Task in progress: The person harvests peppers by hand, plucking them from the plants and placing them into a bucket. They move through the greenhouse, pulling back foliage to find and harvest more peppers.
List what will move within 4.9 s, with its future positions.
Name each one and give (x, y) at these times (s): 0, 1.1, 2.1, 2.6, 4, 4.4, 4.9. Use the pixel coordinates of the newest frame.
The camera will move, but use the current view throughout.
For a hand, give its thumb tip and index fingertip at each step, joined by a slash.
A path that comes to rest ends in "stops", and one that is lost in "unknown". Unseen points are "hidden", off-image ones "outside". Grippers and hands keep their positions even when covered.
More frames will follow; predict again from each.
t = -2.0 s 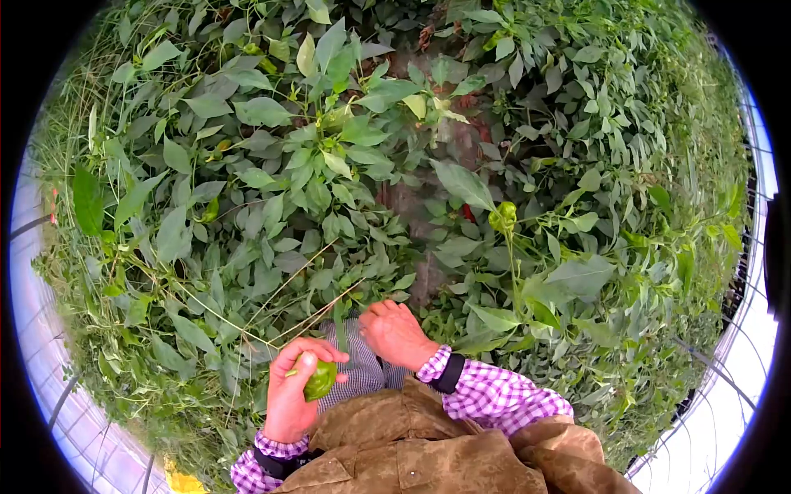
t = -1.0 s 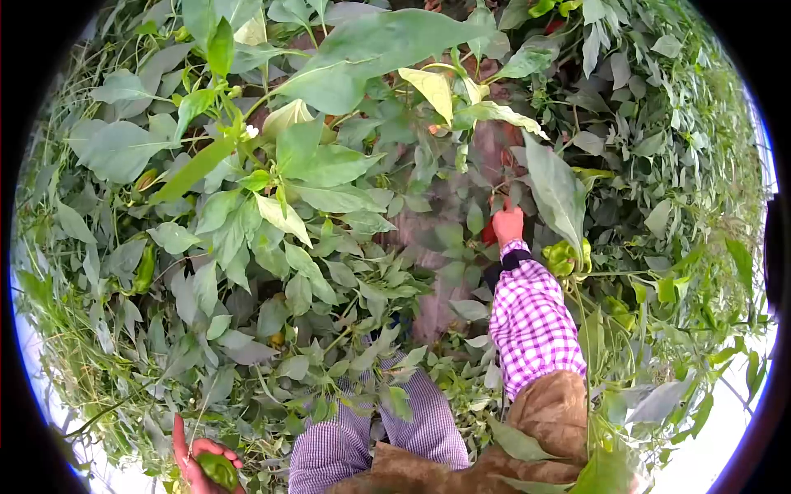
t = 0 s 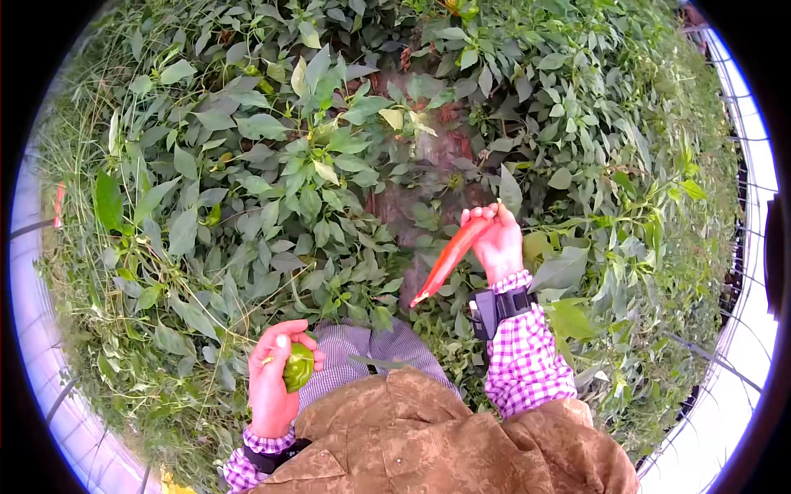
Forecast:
round dark green pepper: (297, 368) (288, 349) (320, 334) (328, 325) (339, 324) (352, 309) (394, 303)
long red chili pepper: (450, 257) (370, 212) stops
wrinkled light green pepper: (486, 212) (486, 212) (486, 212) (473, 260) hidden hidden (421, 257)
left hand: (276, 330)/(297, 321) (274, 316)/(293, 315) (312, 306)/(324, 310) (321, 296)/(332, 301) (335, 298)/(343, 304) (352, 288)/(357, 296) (405, 289)/(402, 265)
right hand: (500, 200)/(495, 205) (543, 287)/(542, 273) (495, 220)/(501, 245) (472, 277)/(477, 258) (510, 240)/(514, 239) (512, 242)/(519, 246) (436, 287)/(440, 294)

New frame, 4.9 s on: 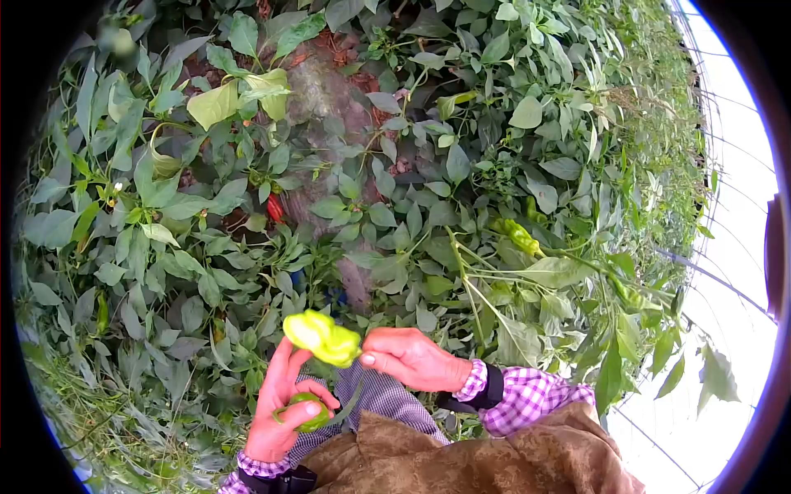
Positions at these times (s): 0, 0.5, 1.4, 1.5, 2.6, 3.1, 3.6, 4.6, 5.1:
round dark green pepper: (309, 412) (286, 420) (284, 409) (288, 412) (286, 458) (255, 452) (273, 433) outside outside
wrinkled light green pepper: (321, 337) (277, 385) (277, 375) (281, 378) (278, 432) (241, 428) (266, 407) outside outside
long light green pepper: (519, 237) hidden hidden hidden (279, 434) (232, 404) (289, 364) outside hidden
small yellow-green pepper: hidden hidden hidden hidden hidden hidden hidden (563, 239) (606, 270)
left hand: (315, 394)/(304, 337) (275, 394)/(280, 360) (274, 384)/(275, 353) (278, 386)/(278, 356) (255, 443)/(297, 406) (223, 439)/(260, 409) (249, 420)/(280, 392) outside/(331, 477) outside
right hand: (365, 357)/(374, 357) (485, 206)/(488, 206) (510, 240)/(521, 238) (513, 231)/(522, 230) (356, 439)/(356, 425) (517, 187)/(517, 183) (548, 225)/(551, 221) (556, 257)/(560, 250) (588, 265)/(589, 261)

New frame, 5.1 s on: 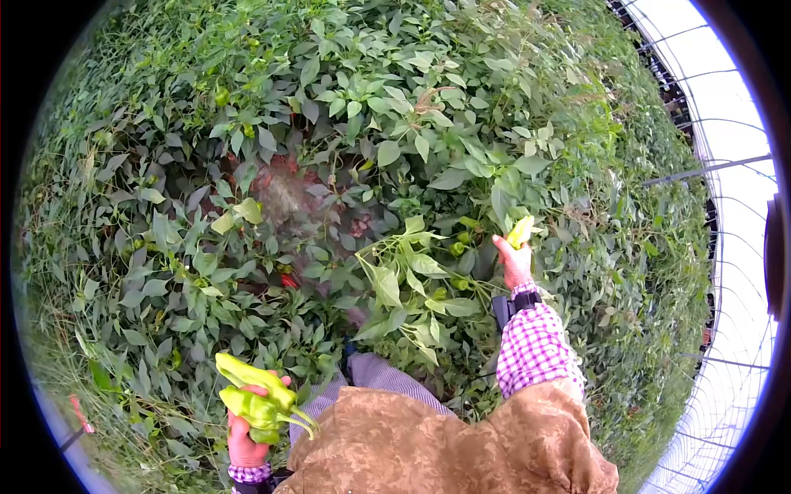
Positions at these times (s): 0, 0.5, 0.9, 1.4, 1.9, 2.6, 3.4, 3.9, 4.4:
round dark green pepper: (265, 433) (275, 435) (278, 440) (273, 424) (259, 447) (188, 470) (126, 490) hidden hidden
wrinkled light green pepper: (253, 408) (264, 410) (267, 420) (263, 400) (248, 422) (173, 451) (116, 481) outside hidden
long light green pepper: (255, 377) (266, 382) (270, 397) (267, 377) (241, 395) (152, 425) (103, 470) outside hidden
small yellow-green pepper: (520, 232) (428, 203) (445, 226) (505, 256) (505, 254) (175, 404) (87, 352) (95, 447) hidden
twisted green pepper: (461, 243) (466, 244) (471, 244) (476, 244) (463, 258) (155, 438) (86, 385) (101, 465) hidden
left hand: (238, 417)/(264, 387) (250, 418)/(274, 394) (257, 422)/(262, 408) (248, 403)/(272, 388) (234, 432)/(258, 404) (169, 464)/(176, 427) (118, 493)/(109, 464) outside unknown
right hand: (494, 236)/(502, 233) (431, 219)/(441, 208) (449, 239)/(455, 229) (480, 261)/(490, 253) (483, 260)/(488, 247) (195, 449)/(181, 414) (96, 372)/(94, 358) (94, 455)/(101, 454) unknown

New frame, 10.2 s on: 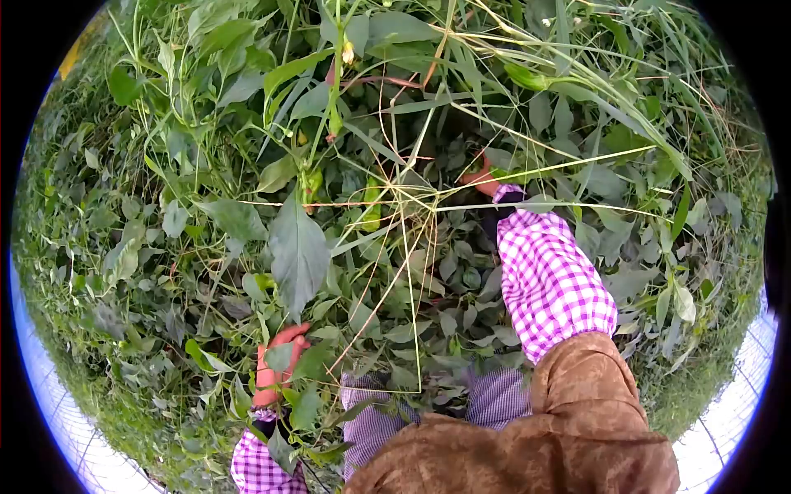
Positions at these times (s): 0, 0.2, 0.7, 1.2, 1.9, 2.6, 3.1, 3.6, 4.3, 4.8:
plump glossy green pepper: hidden hidden (550, 245) (579, 343) (583, 301) (551, 330) (533, 332) (536, 287) stops
slim curved green pepper: (371, 204) (371, 204) (371, 204) (371, 204) (472, 271) (463, 316) (434, 344) (418, 346) (349, 390) (368, 377)
left hand: (303, 337)/(303, 323) (301, 337)/(304, 325) (306, 373)/(311, 350) unknown
right hand: (455, 173)/(461, 156) (479, 166)/(486, 153) (539, 243)/(538, 218) (542, 346)/(556, 308) (554, 318)/(558, 294) (545, 292)/(543, 297) (519, 308)/(525, 293) (473, 304)/(474, 309) (477, 341)/(470, 340) (508, 305)/(519, 289)

